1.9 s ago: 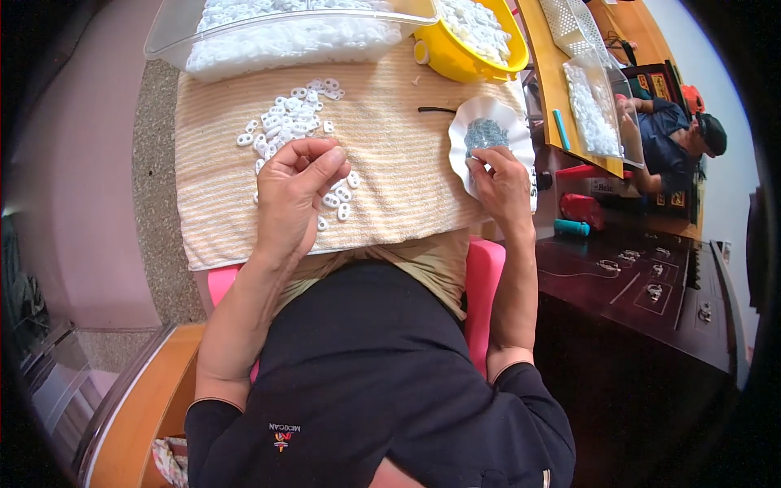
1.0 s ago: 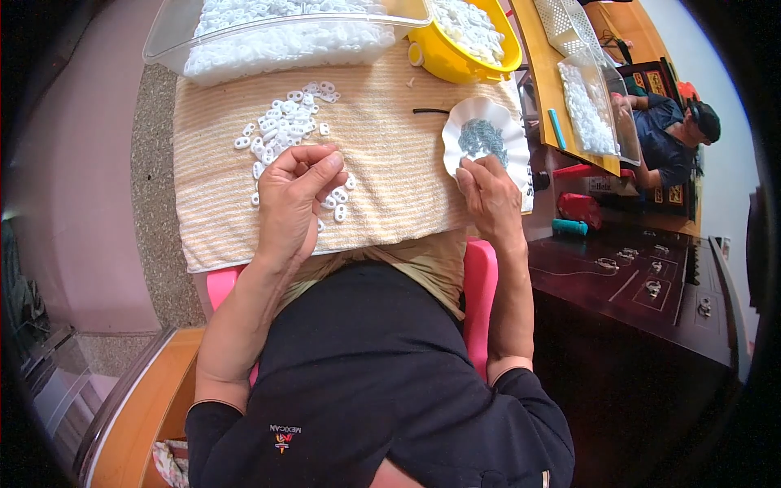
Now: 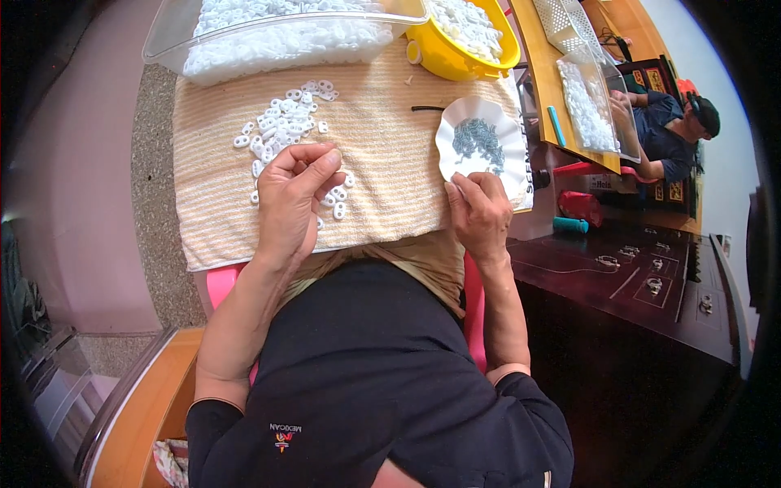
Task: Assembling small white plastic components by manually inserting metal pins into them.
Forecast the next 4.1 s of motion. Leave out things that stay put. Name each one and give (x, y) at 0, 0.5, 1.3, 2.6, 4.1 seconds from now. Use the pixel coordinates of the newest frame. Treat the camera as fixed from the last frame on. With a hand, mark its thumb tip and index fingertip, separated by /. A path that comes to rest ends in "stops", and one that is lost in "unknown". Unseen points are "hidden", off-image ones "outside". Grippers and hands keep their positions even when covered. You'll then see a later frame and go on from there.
left hand: (330, 157)/(327, 150) (338, 158)/(336, 150) (371, 177)/(370, 167) (362, 176)/(357, 166) (363, 173)/(363, 166)
right hand: (454, 186)/(459, 179) (459, 183)/(461, 179) (385, 171)/(379, 171) (380, 171)/(370, 169) (378, 169)/(370, 172)

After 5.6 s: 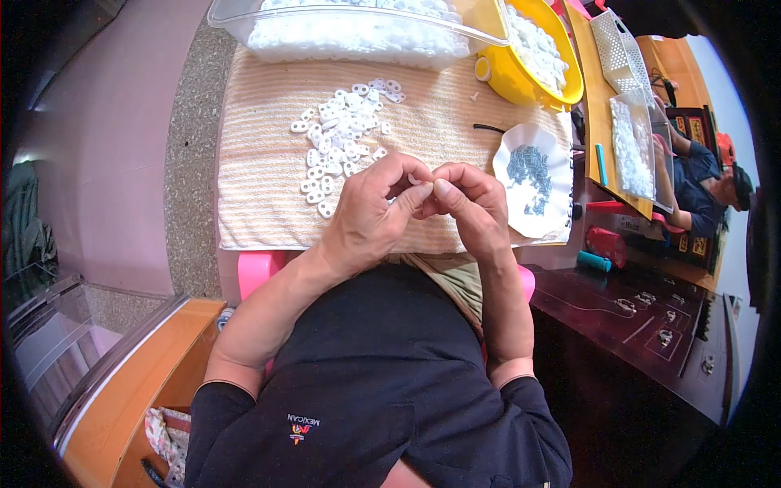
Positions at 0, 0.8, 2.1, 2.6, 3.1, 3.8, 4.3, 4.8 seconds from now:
small white plastic insert: (416, 181) (412, 178) (395, 163) (407, 173) (413, 166) stops
left hand: (427, 189)/(425, 180) (421, 183)/(420, 175) (410, 168)/(407, 161) (417, 178)/(419, 169) (413, 174)/(418, 153) (410, 175)/(416, 158) (405, 168)/(408, 156) (407, 170)/(411, 157)
right hand: (441, 183)/(429, 184) (435, 187)/(433, 177) (439, 166)/(438, 152) (429, 181)/(423, 175) (440, 173)/(435, 167) (438, 175)/(433, 168) (428, 186)/(428, 174) (432, 185)/(432, 173)

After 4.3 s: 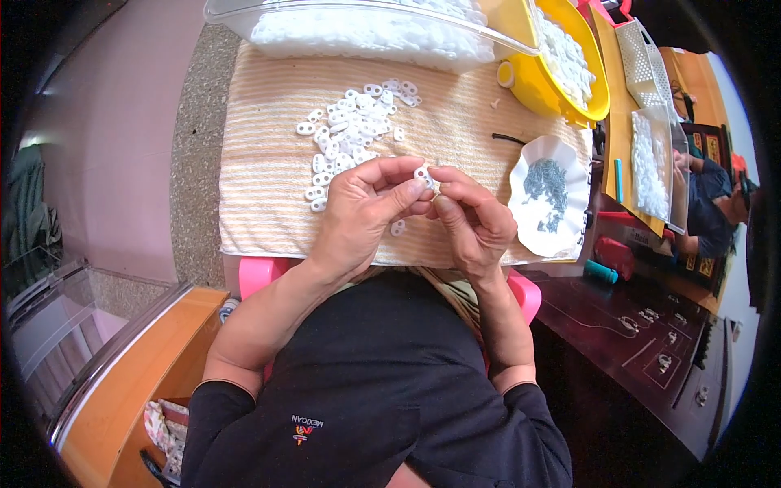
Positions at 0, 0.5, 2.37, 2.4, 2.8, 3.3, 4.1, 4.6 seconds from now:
small white plastic insert: (423, 177) (427, 178) (414, 158) (414, 158) (420, 173) (427, 179) (435, 191) (436, 192)
tiny metal pin: hidden hidden (459, 187) (459, 186) (444, 183) (441, 184) (438, 192) (438, 192)
left hand: (417, 180)/(421, 166) (419, 183)/(424, 168) (412, 162)/(408, 160) (412, 165)/(408, 161) (419, 179)/(423, 163) (418, 186)/(424, 173) (426, 193)/(432, 181) (427, 195)/(433, 183)
right hand: (440, 200)/(442, 188) (445, 200)/(446, 187) (471, 193)/(469, 185) (471, 192)/(468, 184) (460, 186)/(455, 178) (457, 184)/(452, 178) (448, 194)/(443, 187) (448, 195)/(442, 190)

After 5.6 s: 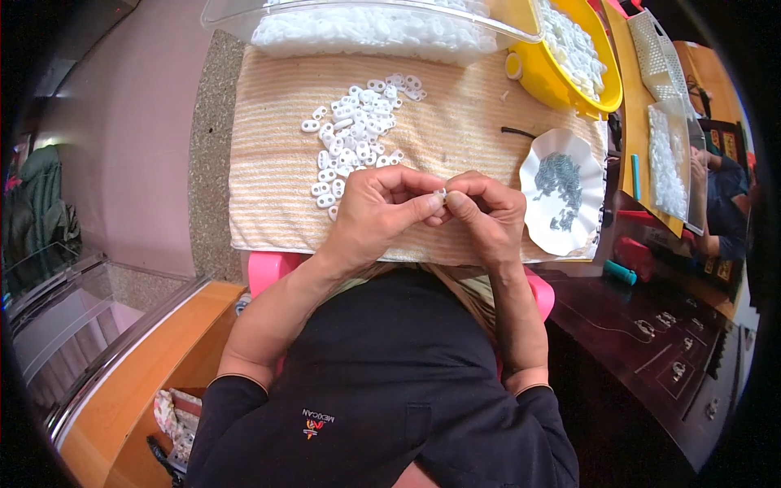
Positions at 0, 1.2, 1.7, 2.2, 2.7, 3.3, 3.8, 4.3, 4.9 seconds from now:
small white plastic insert: (441, 195) (410, 148) (403, 142) (405, 143) (406, 143) (408, 145) (419, 161) (426, 173) (427, 179)
white oval plastic housing: (421, 191) (421, 191) (418, 188) (416, 187) (414, 189) (433, 180) (450, 172) stops
left hand: (434, 200)/(442, 187) (399, 155)/(406, 142) (390, 148)/(398, 132) (394, 149)/(399, 133) (395, 147)/(399, 133) (398, 150)/(400, 138) (409, 163)/(413, 154) (417, 174)/(421, 164) (419, 178)/(424, 169)
right hand: (451, 195)/(447, 192) (462, 167)/(458, 154) (429, 197)/(430, 182) (426, 205)/(420, 190) (428, 213)/(418, 194) (425, 207)/(418, 191) (449, 183)/(449, 160) stops

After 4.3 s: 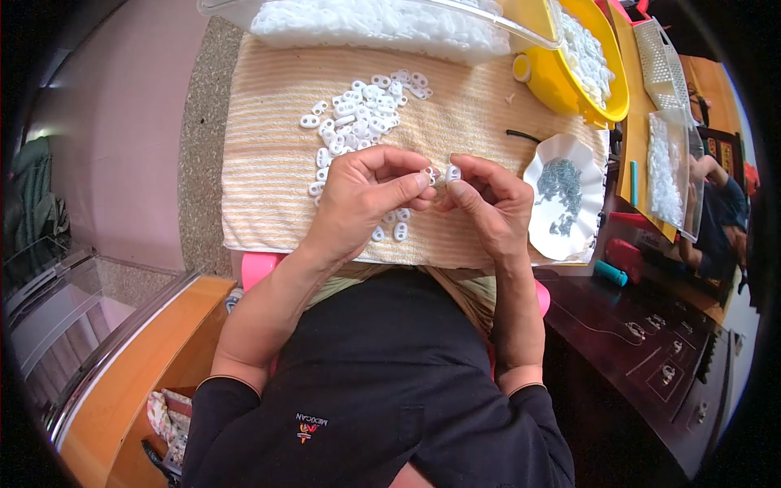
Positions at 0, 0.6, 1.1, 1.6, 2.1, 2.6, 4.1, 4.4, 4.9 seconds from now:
small white plastic insert: (431, 176) (432, 181) (433, 183) (437, 185) (437, 187) (438, 189) (443, 196) (443, 201) (447, 207)
white oval plastic housing: (453, 173) (451, 179) (453, 180) (453, 183) (446, 185) (446, 188) (453, 198) (451, 205) (453, 212)
left hand: (422, 176)/(426, 166) (423, 180)/(428, 171) (426, 182)/(430, 172) (426, 184)/(433, 176) (429, 186)/(435, 178) (430, 188)/(438, 179) (433, 194)/(432, 191) (435, 199)/(431, 199) (439, 204)/(437, 204)
right hand: (455, 185)/(453, 159) (454, 190)/(451, 162) (455, 192)/(451, 162) (455, 194)/(449, 164) (451, 198)/(444, 171) (448, 199)/(442, 173) (451, 210)/(448, 181) (446, 216)/(445, 187) (446, 219)/(446, 192)

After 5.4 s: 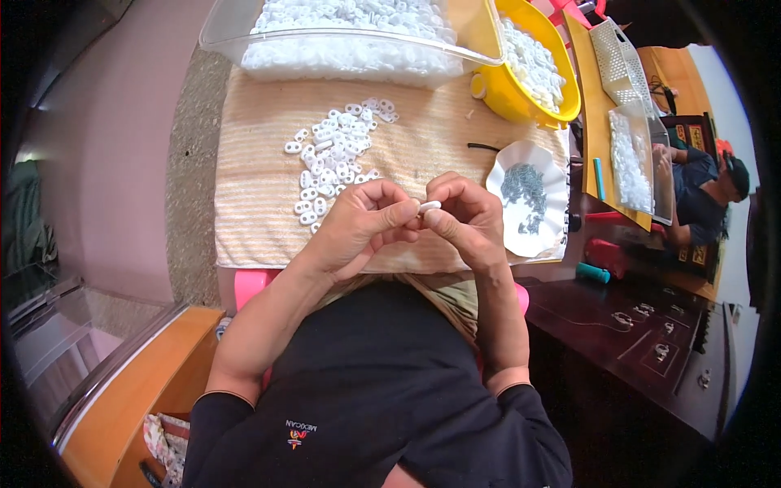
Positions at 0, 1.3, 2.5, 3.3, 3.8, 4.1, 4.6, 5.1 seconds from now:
small white plastic insert: hidden (392, 117) (393, 182) (374, 163) (386, 168) (398, 178) (400, 185) (401, 187)
tiny metal pin: (417, 174) hidden hidden (416, 169) (423, 166) (409, 175) (408, 185) (408, 188)
left hand: (409, 205)/(408, 208) (346, 153)/(349, 158) (379, 174)/(381, 164) (366, 164)/(368, 153) (377, 170)/(381, 162) (388, 180)/(392, 172) (393, 186)/(398, 179) (394, 189)/(399, 181)
right hand: (430, 213)/(432, 204) (399, 129)/(404, 117) (402, 196)/(405, 178) (426, 175)/(425, 168) (427, 175)/(427, 169) (416, 179)/(412, 172) (415, 186)/(409, 180) (416, 188)/(409, 185)

